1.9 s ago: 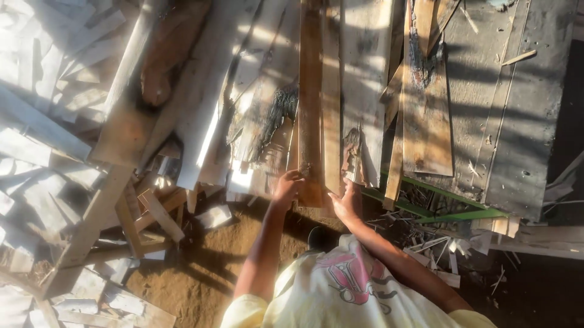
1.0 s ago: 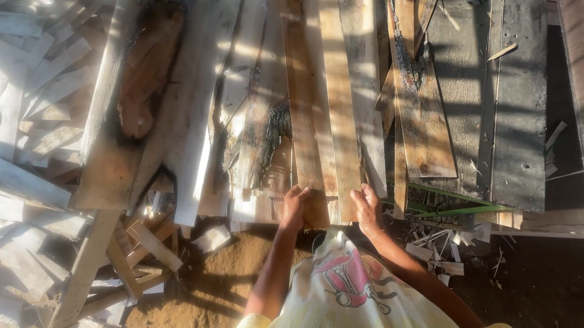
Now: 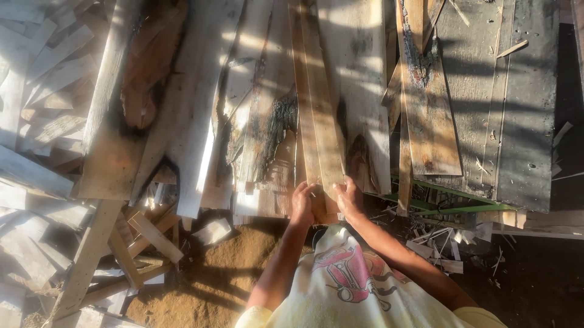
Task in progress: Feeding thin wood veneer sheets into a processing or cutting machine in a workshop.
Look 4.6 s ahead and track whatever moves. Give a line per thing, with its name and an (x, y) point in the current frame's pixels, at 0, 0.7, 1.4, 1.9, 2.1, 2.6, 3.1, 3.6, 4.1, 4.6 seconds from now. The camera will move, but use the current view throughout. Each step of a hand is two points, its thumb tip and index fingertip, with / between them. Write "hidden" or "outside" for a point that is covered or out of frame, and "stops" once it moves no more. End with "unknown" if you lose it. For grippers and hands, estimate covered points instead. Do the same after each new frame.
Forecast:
narrow brown veneer strip: (306, 108) (303, 98) (283, 79) (291, 58) stops
narrow light tan veneer strip: (322, 105) (315, 99) (296, 82) (301, 61) stops
wide veneer sheet with dark knot: (424, 84) (424, 84) (424, 80) (429, 55) (397, 67) (370, 71) (357, 74) (373, 71) stops
long golden veneer strip: (404, 141) (404, 141) (404, 141) (404, 141) (404, 141) (411, 93) (447, 119) (457, 148) (408, 95) (373, 132)
left hand: (313, 184)/(316, 182) (312, 184)/(307, 186) (307, 170)/(292, 151) (368, 199)/(367, 187) (356, 151)/(364, 153) (311, 147)/(317, 139) (355, 148)/(344, 131) (455, 162)/(453, 162) (431, 142)/(426, 135) (416, 149)/(410, 145)
right hand: (335, 183)/(343, 176) (324, 189)/(331, 176) (397, 178)/(419, 161) (437, 151)/(434, 154) (372, 175)/(372, 176) (392, 193)/(397, 197) (447, 231)/(442, 227) (463, 276)/(458, 271) (539, 237)/(518, 239) (557, 281)/(564, 253)

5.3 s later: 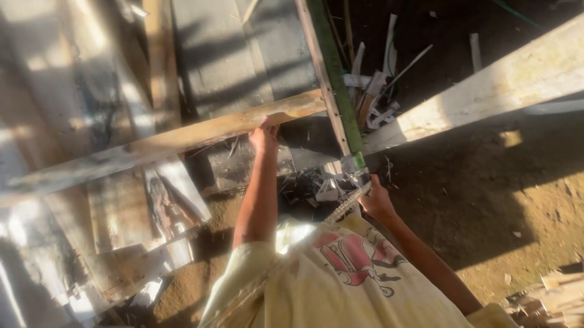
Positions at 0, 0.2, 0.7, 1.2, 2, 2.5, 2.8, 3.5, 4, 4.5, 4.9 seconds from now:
long golden veneer strip: (182, 139) (161, 137) (239, 101) (235, 110) (204, 141) (176, 164) (169, 151) (169, 145) (144, 176) (140, 168) outside
green cutter blade lever with handle: (330, 73) (326, 61) (330, 50) (326, 45) (330, 58) (334, 70) (326, 82) (327, 78) (302, 28) stops
left hand: (264, 114)/(261, 112) (258, 119)/(252, 116) (252, 173)/(251, 172) (242, 168)/(246, 172) (206, 153)/(222, 151) (187, 156)/(192, 154) (187, 146)/(186, 142) (185, 142)/(186, 141) (156, 174)/(167, 171) (155, 182)/(163, 179) (3, 252)/outside
right hand: (359, 193)/(366, 177) (362, 193)/(369, 179) (367, 190)/(372, 177) (370, 188)/(376, 178) (375, 191)/(379, 181) (376, 197)/(380, 179) (366, 197)/(373, 183) (361, 192)/(368, 179) (374, 179)/(368, 174) (287, 204)/(287, 188) (172, 246)/(156, 227)

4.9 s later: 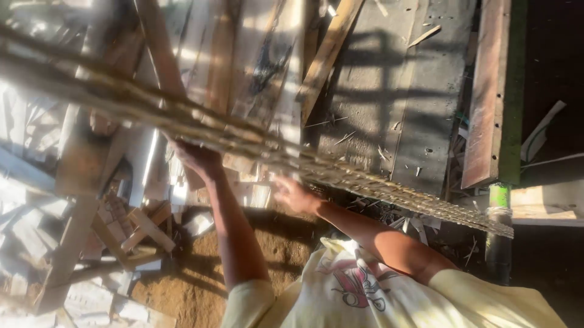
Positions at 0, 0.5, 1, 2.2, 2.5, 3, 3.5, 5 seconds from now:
long golden veneer strip: (169, 77) (200, 101) stops
long pale veneer strip: (335, 36) (335, 36) (373, 9) (402, 84) (353, 72) (317, 115) (327, 111) (335, 139)
green cutter blade lever with handle: (497, 91) (497, 91) (497, 91) (497, 91) (497, 91) (513, 131) (514, 132) (498, 125)
left hand: (209, 122)/(159, 125) (321, 125)/(309, 107) (318, 111)/(317, 113) (405, 110)/(404, 111) (390, 111)/(386, 107) (367, 129)/(361, 127) (370, 126)/(366, 124) (333, 144)/(336, 150)
right hand: (273, 196)/(270, 175) (356, 229)/(358, 220) (359, 209)/(357, 201) (447, 233)/(437, 225) (515, 222)/(500, 220) (470, 265)/(500, 236) (485, 267)/(517, 236) (474, 256)/(485, 240)

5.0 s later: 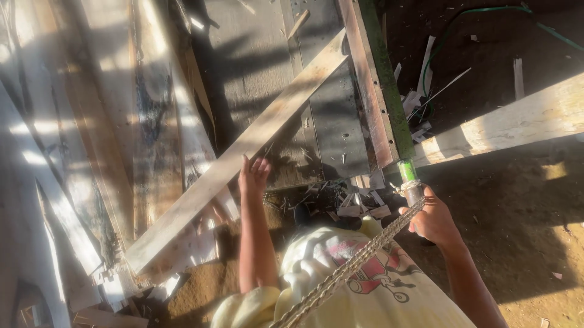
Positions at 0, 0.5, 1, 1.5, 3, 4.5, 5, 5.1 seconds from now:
narrow brown veneer strip: (89, 137) (89, 137) (89, 137) (89, 137) (137, 122) outside outside outside
narrow light tan veneer strip: (100, 134) (100, 134) (100, 134) (100, 134) (142, 119) outside outside outside
long pale veneer strip: (242, 150) (202, 136) (203, 139) (206, 138) (136, 117) outside outside outside
green cutter blade lever with handle: (372, 82) (394, 84) (393, 94) (369, 98) hidden hidden hidden hidden
left hand: (244, 154)/(252, 156) (211, 141)/(206, 134) (212, 137)/(211, 133) (210, 139)/(209, 135) (192, 205)/(177, 199) (20, 323)/(17, 315) outside outside
right hand: (401, 209)/(405, 189) (409, 211)/(415, 188) (411, 217)/(422, 191) (380, 206)/(388, 196) (202, 190)/(205, 161) (151, 303)/(137, 292) (128, 327)/(115, 314) (151, 301)/(139, 288)

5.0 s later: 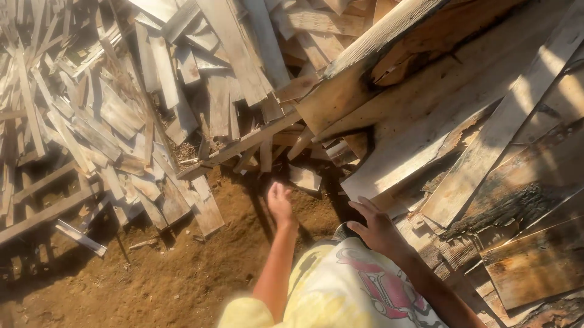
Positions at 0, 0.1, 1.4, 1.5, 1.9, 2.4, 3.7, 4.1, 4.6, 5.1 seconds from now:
wide veneer sheet with dark knot: (561, 248) (561, 248) outside outside outside outside outside outside outside outside
left hand: (282, 184)/(282, 181) (314, 195)/(310, 189) (549, 274)/(557, 238) (562, 270)/(556, 232) (540, 240)/(547, 230) (553, 244)/(555, 231) (465, 165)/(465, 165) (549, 234)/(541, 231) (542, 264)/(550, 269) outside
right hand: (349, 225)/(352, 202) (370, 233)/(374, 212) (539, 309)/(576, 313) (529, 295)/(562, 297) (519, 281)/(546, 285) (557, 299)/(561, 295) outside unknown

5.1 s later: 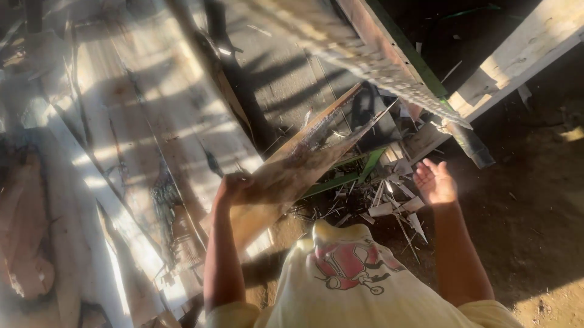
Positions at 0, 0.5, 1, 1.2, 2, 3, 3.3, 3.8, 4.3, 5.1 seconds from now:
wide veneer sheet with dark knot: (297, 164) (305, 129) (321, 103) (317, 116) (309, 117) (276, 97) (315, 93) (317, 94) (319, 91) (294, 79)
green cutter blade lever with handle: (397, 50) (386, 44) (383, 30) (378, 32) (383, 54) (398, 34) (397, 37) (397, 37) (398, 32) (398, 39)
left hand: (251, 181)/(253, 179) (282, 120)/(281, 119) (305, 88)/(305, 88) (301, 100)/(301, 98) (292, 111)/(290, 111) (273, 121)/(265, 113) (298, 114)/(282, 103) (345, 121)/(320, 115) (355, 134)/(326, 117) (301, 122)/(293, 120)
right hand: (445, 160)/(425, 161) (443, 153)/(452, 132) (430, 160)/(430, 145) (428, 157)/(432, 144) (425, 163)/(435, 155) (438, 140)/(443, 138) (436, 139)/(441, 138) (436, 134)/(441, 133) (436, 132)/(441, 131) (439, 141)/(436, 138)

